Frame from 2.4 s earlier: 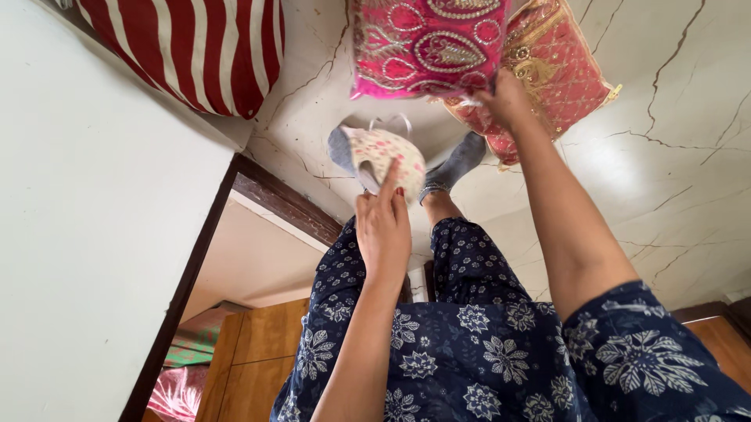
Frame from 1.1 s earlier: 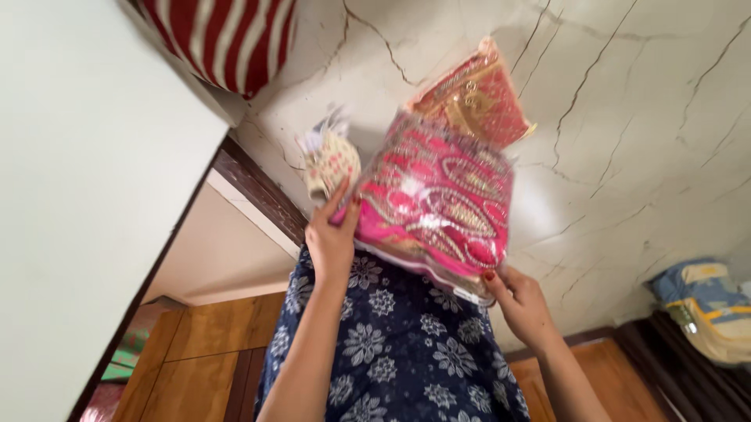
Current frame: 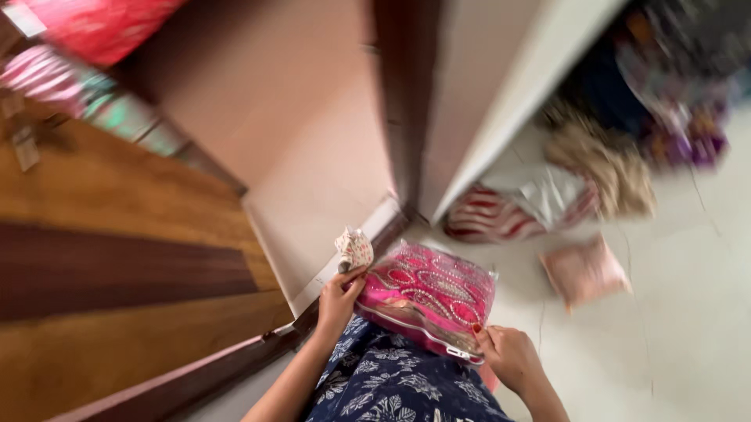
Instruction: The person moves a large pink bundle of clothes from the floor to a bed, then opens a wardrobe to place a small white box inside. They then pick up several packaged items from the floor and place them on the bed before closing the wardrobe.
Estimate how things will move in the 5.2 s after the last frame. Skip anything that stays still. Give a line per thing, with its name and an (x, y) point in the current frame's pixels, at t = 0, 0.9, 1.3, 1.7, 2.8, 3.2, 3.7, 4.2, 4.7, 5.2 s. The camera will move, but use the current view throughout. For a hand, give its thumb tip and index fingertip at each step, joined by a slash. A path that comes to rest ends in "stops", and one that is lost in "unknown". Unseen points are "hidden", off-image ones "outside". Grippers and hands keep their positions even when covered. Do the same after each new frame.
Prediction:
bright pink embroidered garment in clear bag: (427, 295) (276, 169) (232, 107) (199, 76) outside outside stops
cream bra with pink dots: (353, 249) (190, 158) (132, 98) (113, 82) outside outside outside outside stops
left hand: (361, 278)/(362, 268) (179, 162)/(180, 158) (123, 92)/(121, 87) (100, 60)/(100, 62) outside outside outside outside outside outside
right hand: (478, 329)/(482, 342) (269, 141)/(285, 154) (213, 56)/(230, 69) outside/(181, 4) outside outside outside outside outside outside

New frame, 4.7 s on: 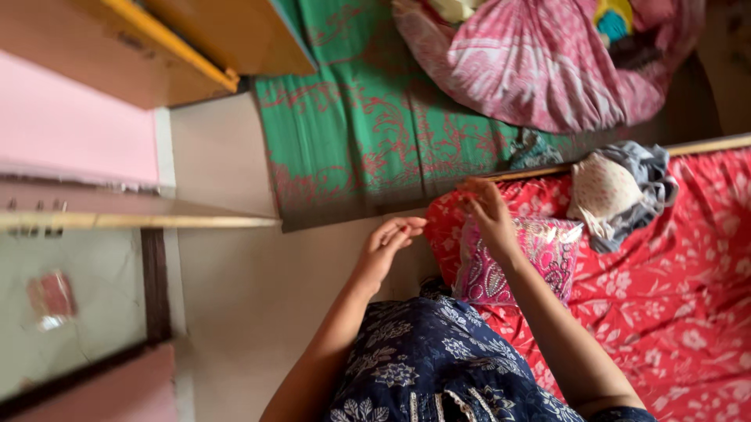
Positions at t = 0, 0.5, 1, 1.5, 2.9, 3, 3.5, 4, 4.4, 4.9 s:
left hand: (404, 232)/(417, 226) (225, 342)/(241, 328) (128, 420)/(138, 403) outside outside outside outside outside outside outside
right hand: (469, 200)/(467, 183) (315, 287)/(309, 281) (169, 333)/(160, 333) outside outside outside outside outside outside outside

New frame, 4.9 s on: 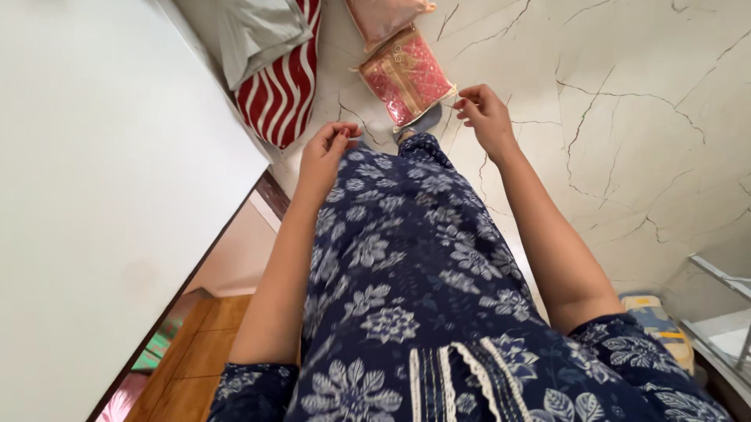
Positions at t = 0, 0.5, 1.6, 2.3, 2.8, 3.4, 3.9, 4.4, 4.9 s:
red and gold garment in zip cover: (406, 77) (403, 73) (391, 96) (394, 113) (390, 116) (353, 132) (344, 173) (359, 281) (341, 354)
peach zip garment cover: (385, 14) (385, 14) (385, 14) (385, 14) outside (411, 41) (394, 161) (374, 253) (287, 389)
left hand: (345, 131)/(355, 128) (406, 73)/(414, 72) (402, 62)/(381, 40) (383, 83)/(379, 67) (381, 93)/(381, 82) (341, 158)/(329, 158) (368, 246)/(351, 244) (378, 388)/(382, 384) outside
right hand: (468, 103)/(462, 96) (438, 69)/(445, 64) (407, 75)/(404, 68) (420, 33)/(429, 13) (401, 25)/(412, 34) (446, 84)/(460, 108) (436, 176)/(448, 177) (393, 254)/(415, 244) (287, 400)/(309, 384)

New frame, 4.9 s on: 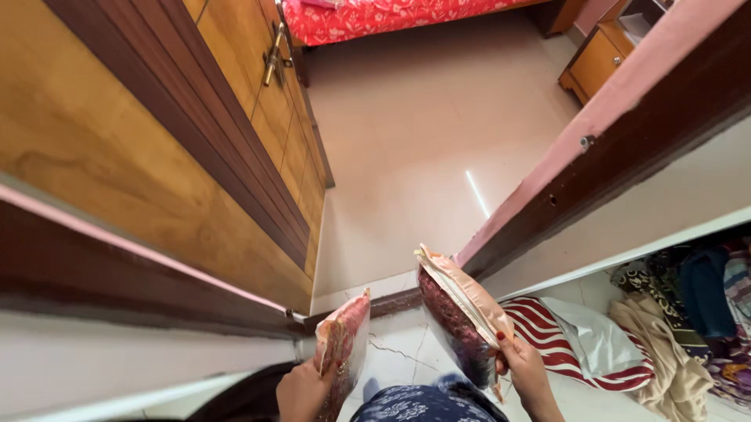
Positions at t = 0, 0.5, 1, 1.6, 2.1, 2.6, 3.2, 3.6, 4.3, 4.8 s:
red and gold garment in zip cover: (344, 342) (350, 268) (353, 150) (353, 50) (316, 30) outside outside outside outside outside
peach zip garment cover: (462, 319) (451, 247) (425, 128) (417, 79) (379, 28) outside outside stops
left hand: (338, 361)/(322, 367) (336, 264)/(324, 266) (351, 124)/(339, 131) (343, 3)/(336, 11) outside outside outside outside outside outside
right hand: (502, 334)/(493, 354) (464, 225)/(457, 241) (442, 99)/(439, 116) (421, 29)/(417, 44) outside outside outside outside outside outside

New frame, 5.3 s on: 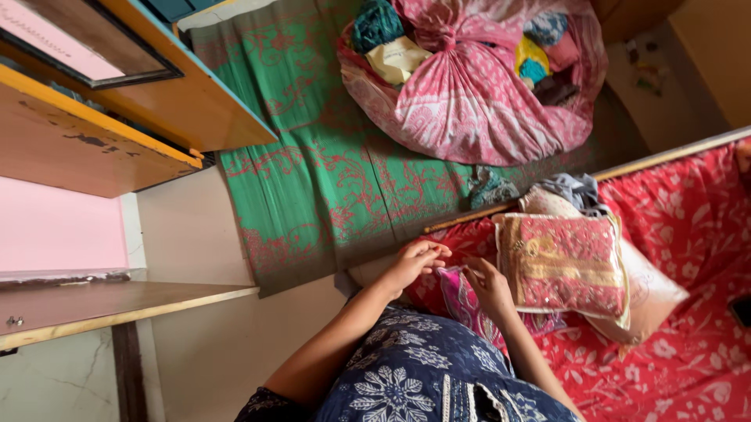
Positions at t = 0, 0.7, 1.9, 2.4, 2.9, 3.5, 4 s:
left hand: (436, 249)/(446, 253) (275, 206)/(291, 209) (258, 44)/(273, 50) outside outside outside outside
right hand: (465, 271)/(466, 261) (322, 220)/(319, 212) (332, 34)/(327, 33) outside outside outside outside

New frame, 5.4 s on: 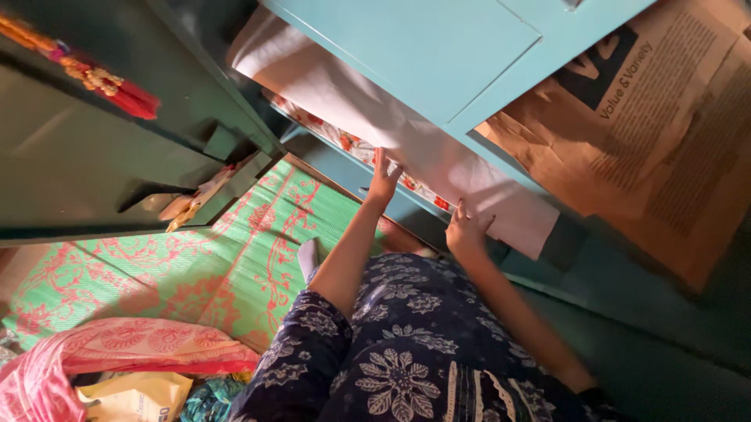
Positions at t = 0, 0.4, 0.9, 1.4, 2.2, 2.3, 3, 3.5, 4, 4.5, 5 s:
teal and orange wardrobe door with mirror: (106, 141) (106, 141) (45, 155) (30, 84) outside outside outside outside outside outside outside
left hand: (404, 165)/(381, 144) (362, 152)/(333, 134) (108, 135)/(10, 127) (26, 104)/outside outside outside outside outside outside outside outside
right hand: (450, 229)/(460, 209) (432, 227)/(444, 216) (289, 198)/(284, 173) (158, 176)/(147, 150) outside outside outside outside outside outside outside

